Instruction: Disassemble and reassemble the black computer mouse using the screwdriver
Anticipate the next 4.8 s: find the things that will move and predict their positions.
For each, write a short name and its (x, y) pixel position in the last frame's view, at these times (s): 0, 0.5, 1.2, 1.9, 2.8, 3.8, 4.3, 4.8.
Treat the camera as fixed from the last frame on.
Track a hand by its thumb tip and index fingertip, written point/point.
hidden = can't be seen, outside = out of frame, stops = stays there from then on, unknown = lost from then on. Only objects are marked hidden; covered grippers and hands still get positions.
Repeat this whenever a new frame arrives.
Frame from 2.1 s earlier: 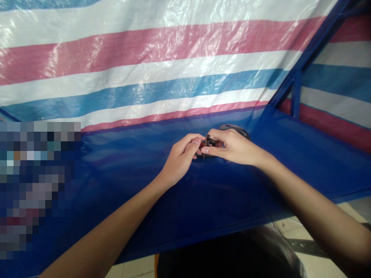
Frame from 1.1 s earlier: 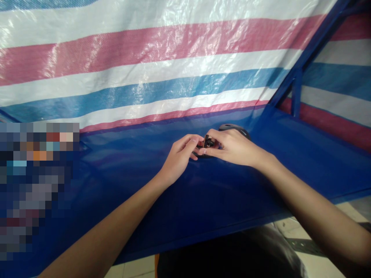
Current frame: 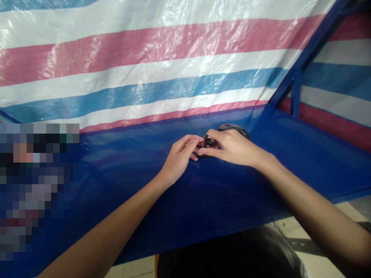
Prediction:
orange mouse circuit board with scroll wheel: (207, 144) (207, 144) (206, 145) (206, 145) (206, 145) (207, 147) (207, 151) (209, 151)
black mouse bottom shell: (202, 156) (202, 156) (202, 156) (202, 156) (202, 156) (198, 149) stops
left hand: (198, 139)/(203, 142) (198, 139)/(203, 143) (199, 141)/(204, 143) (200, 142)/(204, 144) (196, 141)/(198, 142) (199, 149)/(200, 145) (191, 153)/(199, 151) (185, 150)/(193, 148)
right hand: (200, 151)/(208, 145) (200, 151)/(208, 146) (200, 152)/(210, 148) (200, 153)/(210, 149) (200, 153)/(212, 149) (204, 154)/(212, 151) (207, 158)/(212, 153) (211, 157)/(212, 153)

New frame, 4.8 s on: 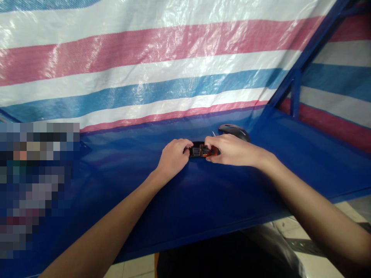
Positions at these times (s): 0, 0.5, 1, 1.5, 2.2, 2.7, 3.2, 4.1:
orange mouse circuit board with scroll wheel: (209, 151) (206, 149) (205, 151) (203, 151) (203, 150) (203, 151) (203, 151) (201, 155)
left hand: (186, 150)/(193, 148) (190, 154)/(197, 148) (195, 155)/(199, 148) (195, 155)/(197, 142) (196, 154)/(198, 147) (196, 155)/(200, 148) (187, 154)/(199, 148) (190, 153)/(196, 152)
right hand: (211, 157)/(212, 153) (207, 154)/(203, 148) (204, 157)/(200, 153) (202, 158)/(196, 150) (200, 152)/(198, 153) (200, 154)/(195, 152) (200, 153)/(195, 151) (203, 153)/(197, 154)

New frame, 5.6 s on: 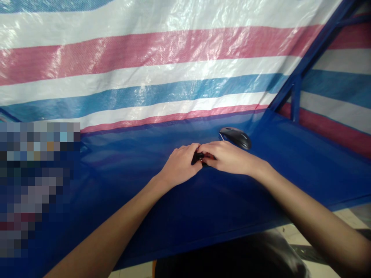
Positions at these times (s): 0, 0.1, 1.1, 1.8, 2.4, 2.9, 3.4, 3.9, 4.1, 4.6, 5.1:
left hand: (199, 161)/(201, 154) (200, 160)/(201, 155) (206, 168)/(206, 155) (206, 169)/(205, 146) (206, 169)/(206, 147) (205, 169)/(205, 145) (206, 169)/(205, 147) (205, 169)/(207, 148) (205, 169)/(207, 148) (205, 169)/(206, 154) (201, 160)/(203, 157)

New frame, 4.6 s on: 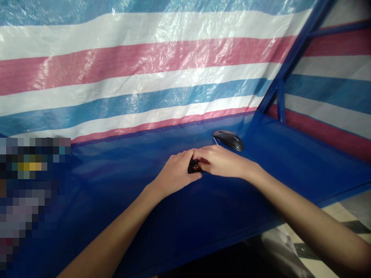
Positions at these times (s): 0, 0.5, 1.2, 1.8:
black mouse bottom shell: (195, 168) (195, 165) (197, 165) (206, 165)
left hand: (200, 174)/(201, 159) (196, 165)/(198, 161) (197, 166)/(197, 161) (186, 158)/(193, 153)
right hand: (203, 162)/(199, 166) (205, 161)/(201, 164) (206, 162)/(202, 167) (220, 138)/(218, 134)

